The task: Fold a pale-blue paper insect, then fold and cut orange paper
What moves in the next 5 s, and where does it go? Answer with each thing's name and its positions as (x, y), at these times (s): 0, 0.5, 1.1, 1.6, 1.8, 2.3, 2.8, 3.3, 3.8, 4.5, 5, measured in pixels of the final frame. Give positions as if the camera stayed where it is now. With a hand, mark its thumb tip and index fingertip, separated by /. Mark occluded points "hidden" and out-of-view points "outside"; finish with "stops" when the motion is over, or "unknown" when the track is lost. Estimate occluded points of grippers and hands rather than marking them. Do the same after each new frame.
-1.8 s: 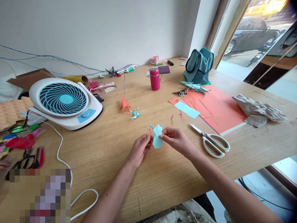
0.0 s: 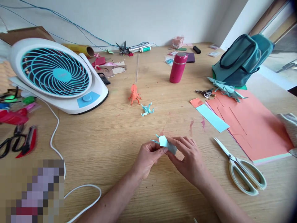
pale-blue origami piece with broad body: (167, 144) (173, 140) (176, 139) (190, 146) (191, 151) (189, 153) (183, 159) (178, 162) (176, 163) (182, 167) (183, 166)
pale-blue origami piece with bent legs: (147, 110) (147, 110) (148, 112) (157, 149) (167, 170) (169, 171) (157, 157) (163, 161) (164, 163) (166, 164) (166, 164)
left hand: (170, 148)/(166, 152) (135, 109)/(144, 105) (145, 113)/(149, 112) (157, 143)/(157, 148) (164, 162)/(168, 164) (171, 176)/(171, 167) (159, 161)/(160, 154) (165, 166)/(168, 158) (166, 166)/(169, 159) (168, 167)/(172, 161) (168, 167)/(171, 161)
right hand: (168, 150)/(164, 141) (173, 146)/(171, 138) (176, 144)/(174, 137) (190, 153)/(187, 143) (191, 158)/(189, 149) (191, 159)/(185, 150) (190, 163)/(179, 153) (186, 165)/(176, 156) (183, 167)/(174, 157) (177, 170)/(174, 161) (178, 170)/(175, 161)

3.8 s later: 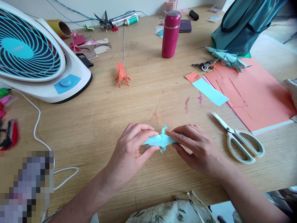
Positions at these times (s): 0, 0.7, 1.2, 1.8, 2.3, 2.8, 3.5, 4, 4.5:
pale-blue origami piece with broad body: (168, 140) (174, 143) (175, 143) (176, 145) (178, 145) (179, 143) (179, 142) (182, 141) (179, 142)
pale-blue origami piece with bent legs: (154, 141) (157, 142) (157, 142) (158, 143) (158, 144) (160, 143) (159, 142) (162, 143) (162, 143)
left hand: (157, 144)/(159, 137) (159, 145)/(163, 139) (159, 145)/(162, 138) (160, 147)/(163, 138) (160, 149)/(165, 140) stops
right hand: (176, 144)/(165, 134) (170, 147)/(166, 138) (170, 147)/(166, 138) (171, 148)/(166, 142) (172, 147)/(170, 143) (177, 144)/(173, 144) (173, 147)/(168, 140) (175, 142)/(173, 140) (171, 144)/(169, 144)

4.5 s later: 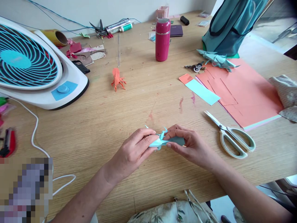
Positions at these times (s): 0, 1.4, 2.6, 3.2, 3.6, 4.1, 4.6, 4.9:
pale-blue origami piece with broad body: (173, 141) (175, 135) (173, 136) (173, 137) (173, 137) (172, 141) stops
right hand: (166, 144)/(164, 143) (167, 138)/(166, 134) (168, 138)/(164, 135) (164, 140)/(164, 135) (163, 141)/(164, 131) (165, 145)/(161, 139) stops

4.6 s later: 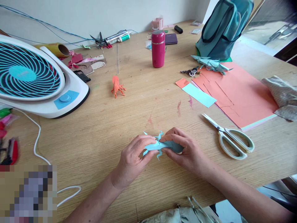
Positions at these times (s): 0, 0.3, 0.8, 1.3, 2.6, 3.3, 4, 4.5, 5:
pale-blue origami piece with broad body: (171, 146) (171, 146) (171, 140) (169, 143) (161, 144) (169, 139) (168, 137) (166, 139) (166, 139)
pale-blue origami piece with bent legs: (153, 146) (152, 146) (149, 138) (150, 139) (150, 139) (151, 138) (151, 138) (153, 139) (155, 140)
left hand: (155, 150)/(157, 144) (156, 150)/(157, 144) (149, 142)/(150, 134) (157, 140)/(157, 144) (156, 139)/(156, 146) (151, 144)/(154, 136) (149, 141)/(154, 133) (151, 142)/(156, 135) (151, 142)/(158, 135)
right hand: (163, 149)/(159, 144) (164, 150)/(159, 144) (169, 142)/(164, 136) (168, 145)/(164, 140) (168, 148)/(160, 144) (170, 141)/(164, 137) (171, 141)/(164, 137) (169, 144)/(162, 138) (168, 144)/(161, 138)

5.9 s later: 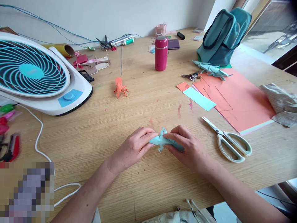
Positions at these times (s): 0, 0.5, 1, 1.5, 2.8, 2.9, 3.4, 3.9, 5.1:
left hand: (153, 143)/(160, 137) (152, 144)/(162, 138) (153, 144)/(162, 139) (153, 145)/(162, 140) (155, 147)/(165, 140) (155, 148)/(165, 141) (155, 147)/(165, 141) (155, 146)/(165, 141) (159, 142)/(162, 146)
right hand: (167, 145)/(162, 138) (166, 145)/(162, 140) (167, 146)/(163, 140) (167, 147)/(162, 141) (166, 147)/(164, 142) (166, 147)/(165, 143) (166, 145)/(165, 144) (166, 149)/(162, 143) (164, 147)/(165, 150)

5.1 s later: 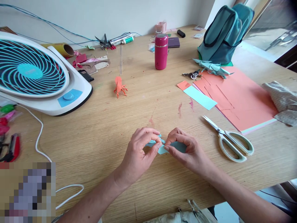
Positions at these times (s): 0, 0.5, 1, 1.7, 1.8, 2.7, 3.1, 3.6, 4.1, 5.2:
pale-blue origami piece with broad body: (173, 147) (174, 146) (174, 148) (174, 151) (174, 150) (174, 151) (173, 153) (174, 152) (173, 151) (165, 147)
left hand: (159, 142)/(162, 146) (162, 146)/(165, 146) (161, 145)/(163, 147) (160, 148)/(159, 152) (160, 147)/(160, 151) (160, 147)/(160, 152) (160, 150)/(161, 150) (158, 150)/(159, 154) (159, 148)/(159, 153) (158, 141)/(158, 144)
right hand: (165, 147)/(166, 149) (165, 145)/(165, 148) (166, 147)/(165, 150) (165, 149)/(162, 152) (166, 149)/(163, 152) (166, 149)/(162, 153) (165, 150)/(161, 153) (166, 151)/(163, 154) (166, 149)/(163, 152) (164, 144)/(168, 143)

